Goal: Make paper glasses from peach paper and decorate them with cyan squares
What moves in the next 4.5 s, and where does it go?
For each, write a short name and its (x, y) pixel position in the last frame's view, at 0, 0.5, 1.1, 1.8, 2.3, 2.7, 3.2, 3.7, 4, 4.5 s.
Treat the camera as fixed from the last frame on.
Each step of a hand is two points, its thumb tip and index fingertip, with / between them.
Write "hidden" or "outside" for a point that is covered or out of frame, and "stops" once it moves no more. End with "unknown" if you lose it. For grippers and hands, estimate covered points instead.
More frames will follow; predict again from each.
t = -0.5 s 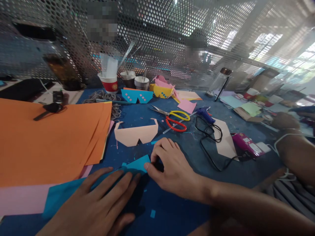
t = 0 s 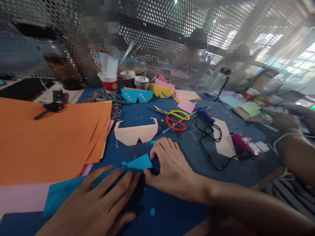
long wide cyan paper strip: (97, 180) (97, 181) (128, 169) (101, 195) (64, 224) (64, 229) (74, 202) (70, 195) (64, 200) (51, 203)
red and yellow scissors: (172, 117) (172, 117) (172, 117) (172, 117) (172, 117) (172, 117) (172, 117) (170, 116) (169, 115) (157, 146)
left hand: (133, 204)/(140, 180) (129, 215)/(135, 185) (128, 207)/(135, 181) (111, 173)/(113, 150) (110, 180)/(110, 180) (119, 178)/(110, 186) (111, 161)/(105, 173) (105, 160)/(101, 170) (103, 158)/(101, 170) (92, 155)/(88, 168)
right hand: (151, 167)/(154, 160) (159, 164)/(155, 159) (151, 161)/(153, 160) (140, 172)/(143, 174) (128, 173)/(135, 149) (129, 167)/(138, 166) (173, 115)/(170, 112) (171, 120)/(175, 114) (170, 119)/(174, 114) (149, 160)/(152, 159)

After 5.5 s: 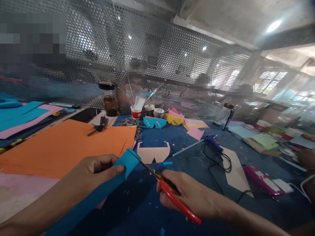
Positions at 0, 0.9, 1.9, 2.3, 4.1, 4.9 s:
long wide cyan paper strip: hidden (100, 197) (100, 198) (100, 198) (90, 150) (67, 159)
red and yellow scissors: (161, 180) (160, 182) (160, 184) (160, 185) (183, 140) (186, 146)
right hand: (161, 203)/(162, 196) (158, 198)/(167, 198) (163, 198)/(167, 200) (166, 200)/(168, 202) (184, 142)/(186, 139) (176, 143)/(174, 143)

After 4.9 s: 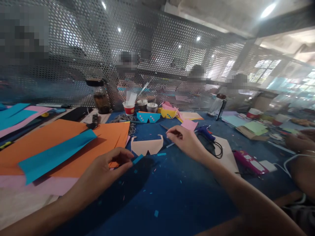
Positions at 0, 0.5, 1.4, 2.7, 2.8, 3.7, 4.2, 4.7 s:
red and yellow scissors: (166, 130) (166, 130) (166, 130) (166, 130) (166, 130) (166, 130) (166, 130) (174, 135)
small narrow cyan paper strip: (138, 159) (142, 169) (141, 167) (139, 169) (139, 167) (137, 171) (141, 171) (136, 165)
left hand: (133, 162)/(131, 159) (139, 173)/(137, 167) (140, 172)/(135, 177) (139, 171)/(138, 176) (138, 172)/(138, 175) (138, 171)/(138, 170) (140, 173)/(140, 177) (137, 166)/(133, 175)
right hand: (168, 134)/(166, 135) (139, 166)/(148, 167) (146, 165)/(147, 167) (142, 172)/(145, 173) (143, 170)/(145, 172) (143, 175)/(144, 175) (144, 169)/(146, 172) (177, 133)/(176, 132)

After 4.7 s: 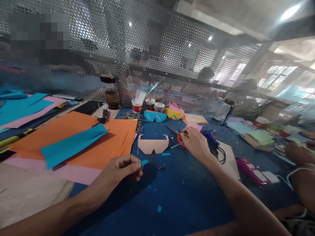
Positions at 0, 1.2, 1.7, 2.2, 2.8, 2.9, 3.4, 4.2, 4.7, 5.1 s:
red and yellow scissors: (179, 136) (164, 151) (163, 152) (159, 164) (155, 170) (154, 170) (154, 172) stops
small narrow cyan paper strip: (144, 162) (145, 161) (151, 164) (136, 150) (132, 148) (131, 148) (132, 149) (133, 153) stops
left hand: (145, 163)/(140, 171) (145, 162)/(141, 170) (155, 166)/(150, 168) (136, 152)/(132, 158) (134, 148)/(130, 154) (134, 147)/(130, 154) (136, 150)/(131, 155) (136, 153)/(132, 159) stops
right hand: (183, 135)/(181, 134) (150, 165)/(159, 160) (148, 166)/(157, 158) (154, 178)/(157, 180) (149, 184)/(160, 182) (149, 182)/(159, 181) (149, 184)/(159, 184) stops

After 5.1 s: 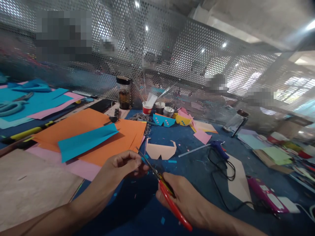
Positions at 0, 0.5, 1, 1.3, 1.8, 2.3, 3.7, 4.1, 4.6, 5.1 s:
red and yellow scissors: (161, 182) (162, 179) (173, 168) (175, 166) (178, 164) (177, 166) (169, 174) (169, 177) (167, 182) (167, 182)
small narrow cyan paper strip: (143, 159) (143, 158) (154, 184) (156, 181) (159, 177) (158, 179) (143, 160) (142, 158) (144, 159) (147, 161)
left hand: (147, 161)/(141, 165) (146, 160)/(140, 165) (160, 186)/(153, 188) (159, 185)/(152, 186) (155, 178)/(152, 178) (156, 180)/(153, 176) (146, 163)/(140, 167) (146, 163)/(141, 164) (145, 164)/(141, 168) (147, 166)/(144, 167)
right hand: (157, 192)/(166, 196) (158, 193)/(167, 196) (154, 188)/(161, 179) (158, 184)/(165, 176) (161, 179)/(169, 173) (159, 180)/(167, 174) (160, 182)/(173, 182) (161, 186)/(170, 184) (156, 192)/(168, 185) (155, 193)/(168, 190)

